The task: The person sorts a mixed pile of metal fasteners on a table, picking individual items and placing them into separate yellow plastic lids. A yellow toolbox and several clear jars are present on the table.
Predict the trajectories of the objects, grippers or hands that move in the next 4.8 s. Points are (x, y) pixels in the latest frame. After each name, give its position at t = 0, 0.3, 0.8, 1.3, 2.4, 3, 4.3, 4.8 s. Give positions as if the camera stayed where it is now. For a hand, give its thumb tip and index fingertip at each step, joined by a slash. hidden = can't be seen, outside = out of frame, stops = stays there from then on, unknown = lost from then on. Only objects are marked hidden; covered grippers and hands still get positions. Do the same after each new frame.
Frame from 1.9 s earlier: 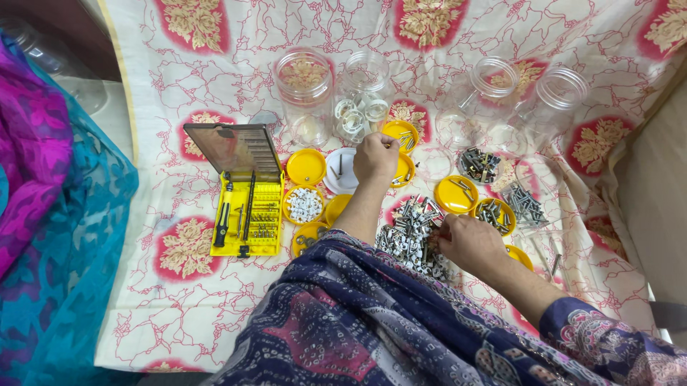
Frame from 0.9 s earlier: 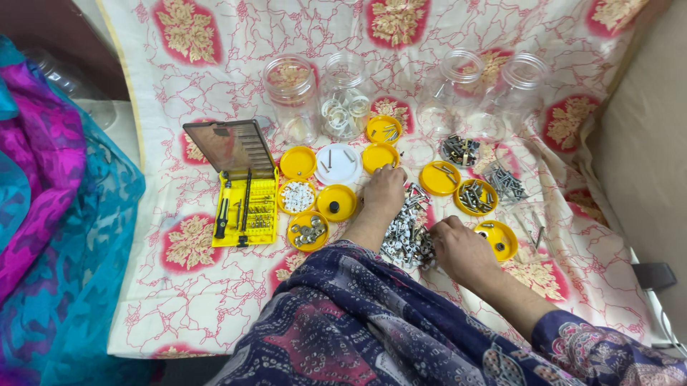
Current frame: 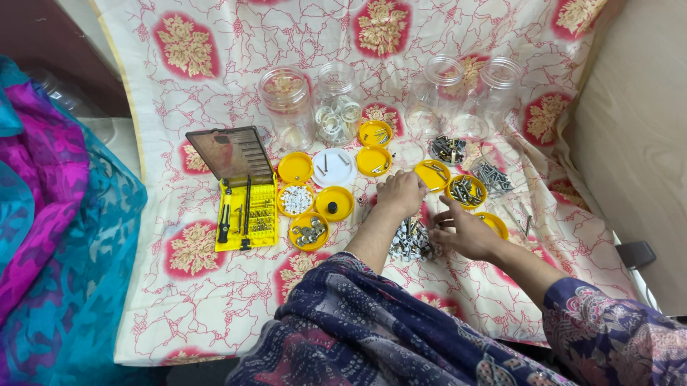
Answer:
metal screwdriver bit: hidden (435, 198) (437, 205) (439, 195) (261, 197) (265, 199) hidden hidden
left hand: (426, 190)/(420, 187) (428, 194)/(421, 194) (435, 198)/(426, 202) (437, 192)/(429, 192) (262, 199)/(256, 200) (267, 203)/(263, 203) (398, 206)/(395, 195) (406, 220)/(396, 194)
right hand: (433, 235)/(444, 197) (444, 211)/(443, 201) (437, 212)/(440, 216) (438, 203)/(439, 212) (416, 261)/(421, 230) (418, 262)/(421, 229) (428, 248)/(432, 220) (429, 246)/(432, 223)

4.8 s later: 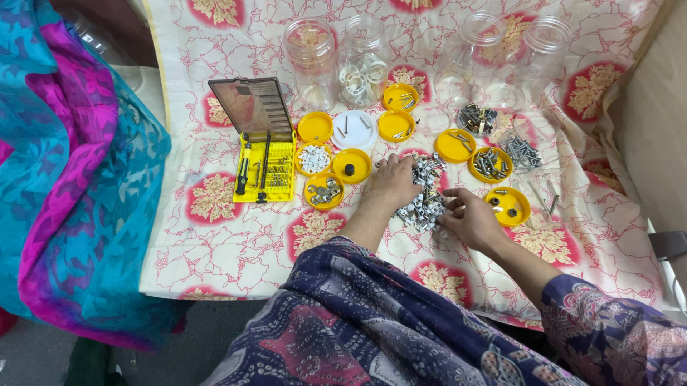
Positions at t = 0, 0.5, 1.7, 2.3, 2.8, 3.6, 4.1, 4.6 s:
short metal screw: hidden (440, 177) (435, 103) (420, 119) hidden hidden hidden hidden
left hand: (420, 190)/(412, 163) (416, 200)/(411, 174) (432, 157)/(420, 150) (421, 149)/(415, 140) (416, 161)/(412, 149) (445, 167)/(436, 163) (456, 168)/(440, 175) (461, 170)/(446, 171)
right hand: (440, 218)/(446, 195) (442, 184)/(443, 179) (440, 103)/(441, 102) (428, 120)/(425, 118) (448, 176)/(444, 170) (459, 218)/(452, 199) (460, 223)/(456, 206) (459, 183)/(462, 165)

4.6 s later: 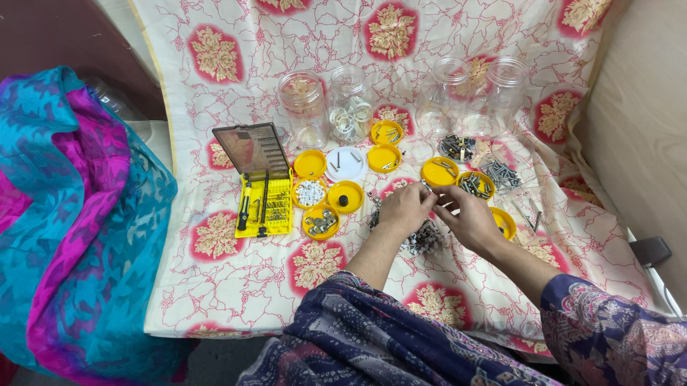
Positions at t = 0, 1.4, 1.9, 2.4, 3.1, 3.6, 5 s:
gray metal screw: (430, 190) (496, 160) (469, 166) (431, 160) (492, 144) (502, 167) hidden
left hand: (437, 197)/(425, 199) (406, 188)/(400, 183) (409, 183)/(405, 181) (408, 170)/(404, 170) (406, 186)/(398, 175) (400, 200)/(389, 188) (394, 209)/(385, 198)
right hand: (436, 209)/(438, 192) (499, 163)/(506, 165) (472, 166)/(479, 170) (433, 165)/(431, 158) (495, 146)/(495, 142) (508, 169)/(507, 165) (442, 230)/(447, 217)

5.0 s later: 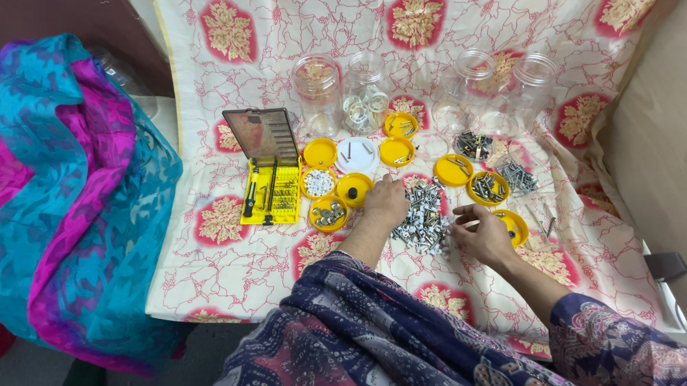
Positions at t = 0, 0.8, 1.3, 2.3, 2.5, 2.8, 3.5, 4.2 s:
white cable clip with nail: hidden hidden hidden (439, 204) (446, 207) (445, 208) (452, 208) (455, 207)
left hand: (405, 203)/(396, 192) (400, 199)/(397, 192) (408, 205)/(396, 189) (436, 210)/(437, 205) (439, 212)/(441, 206) (445, 213)/(446, 207) (456, 213)/(448, 218) (453, 202)/(448, 206)
right hand: (454, 229)/(460, 216) (452, 231)/(448, 221) (450, 230)/(452, 224) (454, 227)/(456, 219) (455, 226)/(454, 212) (453, 226)/(453, 211) (454, 218)/(457, 205) (460, 213)/(462, 208)

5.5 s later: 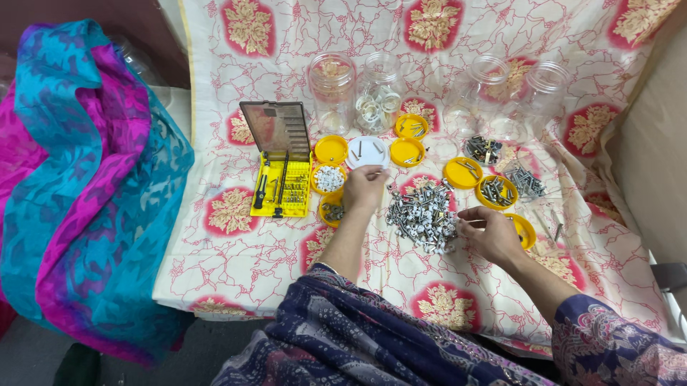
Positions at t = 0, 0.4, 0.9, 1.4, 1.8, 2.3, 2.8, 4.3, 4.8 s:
white cable clip with nail: (384, 172) (331, 170) hidden hidden hidden hidden hidden hidden hidden
white cable clip with nail: hidden hidden hidden hidden hidden hidden (442, 188) (461, 182) (434, 168)
left hand: (387, 173)/(380, 170) (338, 175)/(327, 163) (340, 162)/(339, 161) (334, 162)/(325, 156) (331, 170)/(324, 160) (440, 197)/(435, 191) (438, 190)/(437, 186) (459, 175)/(456, 180) (435, 174)/(434, 167)
right hand: (460, 225)/(462, 216) (457, 237)/(457, 227) (455, 248)/(455, 235) (455, 244)/(455, 232) (454, 224)/(457, 219) (462, 216)/(467, 213) (453, 214)/(456, 205) (464, 195)/(469, 178) (465, 207)/(468, 191)

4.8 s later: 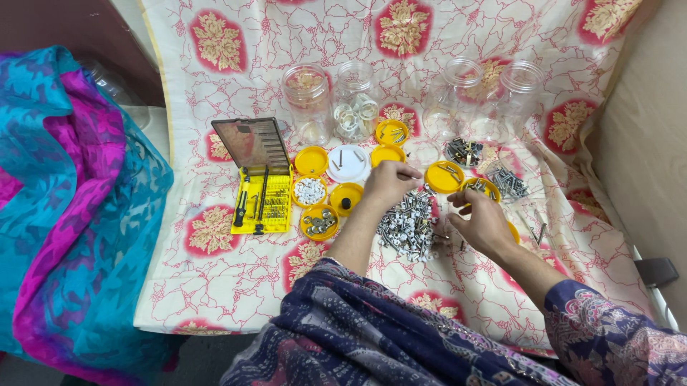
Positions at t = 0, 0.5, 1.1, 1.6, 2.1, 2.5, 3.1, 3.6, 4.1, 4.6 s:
white plastic cable clip: hidden hidden (401, 175) (381, 178) (386, 178) hidden hidden hidden hidden hidden
left hand: (419, 184)/(417, 177) (328, 188)/(330, 187) (377, 170)/(377, 174) (378, 178)/(376, 182) (387, 179)/(381, 187) (319, 179)/(317, 178) (381, 188)/(380, 183) (424, 188)/(415, 182) (424, 176)/(416, 173) (311, 196)/(304, 191)
right hand: (451, 216)/(453, 199) (437, 208)/(440, 202) (404, 180)/(407, 174) (390, 180)/(386, 171) (388, 182)/(383, 158) (399, 184)/(398, 169) (447, 216)/(445, 207) (454, 253)/(449, 244) (463, 250)/(458, 243) (451, 231)/(448, 210)

